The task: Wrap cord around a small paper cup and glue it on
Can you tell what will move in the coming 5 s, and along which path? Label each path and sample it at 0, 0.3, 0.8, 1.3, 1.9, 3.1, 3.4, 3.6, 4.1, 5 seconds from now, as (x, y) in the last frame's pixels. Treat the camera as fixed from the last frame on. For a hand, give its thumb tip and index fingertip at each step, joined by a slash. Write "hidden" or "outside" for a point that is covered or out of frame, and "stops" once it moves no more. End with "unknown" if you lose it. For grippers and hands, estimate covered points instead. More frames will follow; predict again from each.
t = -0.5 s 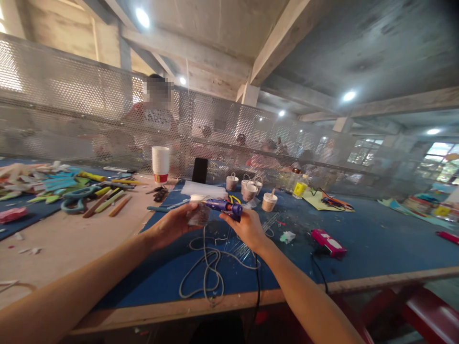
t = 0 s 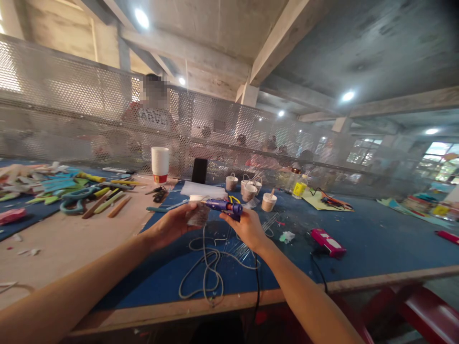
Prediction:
blue hot glue gun: (227, 207) (227, 207) (227, 206) (228, 206) (229, 206) (228, 207) (229, 206) (228, 206) (242, 197) (228, 221)
right hand: (221, 216)/(223, 209) (221, 216)/(223, 208) (222, 215)/(223, 208) (223, 214)/(224, 207) (224, 214)/(225, 208) (222, 215)/(223, 208) (222, 214)/(224, 208) (223, 214)/(224, 210) (238, 199)/(238, 205) (224, 206)/(219, 199)

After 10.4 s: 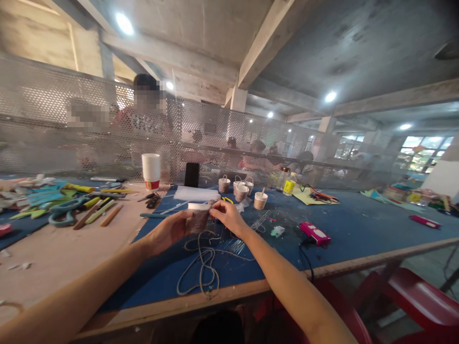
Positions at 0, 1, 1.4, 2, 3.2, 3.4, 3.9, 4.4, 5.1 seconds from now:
small cord-wrapped paper cup: (197, 218) (195, 220) (198, 227) (199, 230) (192, 213) (192, 213) (193, 214) stops
blue hot glue gun: (221, 220) (221, 220) (221, 220) (221, 220) (238, 198) (236, 198) (227, 207) (223, 211) (222, 212)
left hand: (195, 213)/(204, 211) (195, 215)/(204, 212) (199, 224)/(208, 211) (197, 230)/(210, 220) (191, 211)/(200, 205) (190, 211)/(199, 205) (191, 212)/(201, 207) (193, 214)/(203, 210) (193, 215)/(202, 211)
right hand: (209, 211)/(211, 212) (212, 212)/(213, 212) (209, 208)/(207, 207) (211, 206)/(205, 207) (239, 199)/(236, 202) (234, 205)/(234, 206) (220, 216)/(221, 220) (217, 220)/(218, 219) (217, 221)/(218, 218)

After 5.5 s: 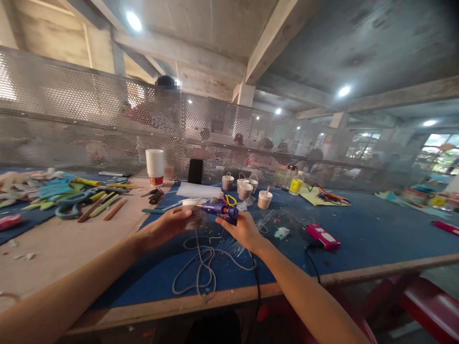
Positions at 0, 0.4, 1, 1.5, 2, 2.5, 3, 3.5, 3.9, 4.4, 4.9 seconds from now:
blue hot glue gun: (223, 211) (223, 211) (224, 210) (224, 209) (225, 209) (226, 209) (226, 208) (227, 208) (227, 208) (233, 200) (229, 215)
right hand: (217, 220)/(219, 218) (218, 220)/(220, 218) (219, 219)/(219, 216) (219, 218)/(220, 216) (221, 217)/(221, 215) (221, 216)/(221, 214) (222, 216)/(221, 212) (222, 216)/(221, 212) (223, 215)/(222, 214) (231, 204)/(234, 207) (227, 219)/(238, 225)

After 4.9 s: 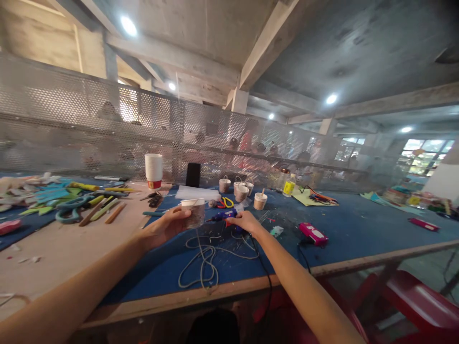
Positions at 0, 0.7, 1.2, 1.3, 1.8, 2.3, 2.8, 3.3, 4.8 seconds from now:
small cord-wrapped paper cup: (193, 213) (197, 221) (200, 225) (200, 225) (197, 217) stops
left hand: (192, 211)/(203, 204) (195, 220)/(206, 216) (196, 223)/(209, 218) (196, 223)/(209, 217) (196, 214)/(207, 212) stops
right hand: (226, 220)/(236, 225) (212, 213)/(198, 210) (210, 211)/(208, 214) (210, 210)/(210, 214) stops

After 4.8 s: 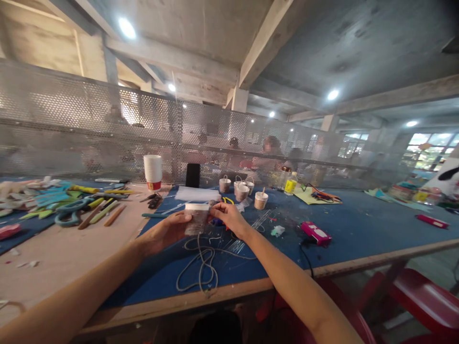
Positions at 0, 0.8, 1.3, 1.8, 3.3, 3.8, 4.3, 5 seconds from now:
blue hot glue gun: (221, 222) (221, 222) (221, 222) (221, 222) (221, 222) (227, 223) (235, 197) (230, 202)
left hand: (192, 217)/(205, 212) (198, 217)/(207, 213) (197, 217)/(208, 213) (193, 214)/(202, 212) (193, 218)/(204, 213) (192, 214)/(201, 212) (189, 210)/(197, 208) (188, 209)/(198, 208)
right hand: (208, 211)/(210, 213) (209, 212)/(211, 213) (209, 211)/(210, 214) (211, 210)/(212, 211) (219, 205)/(213, 206) (228, 228)/(241, 232) (239, 199)/(239, 205) (224, 212)/(221, 212)

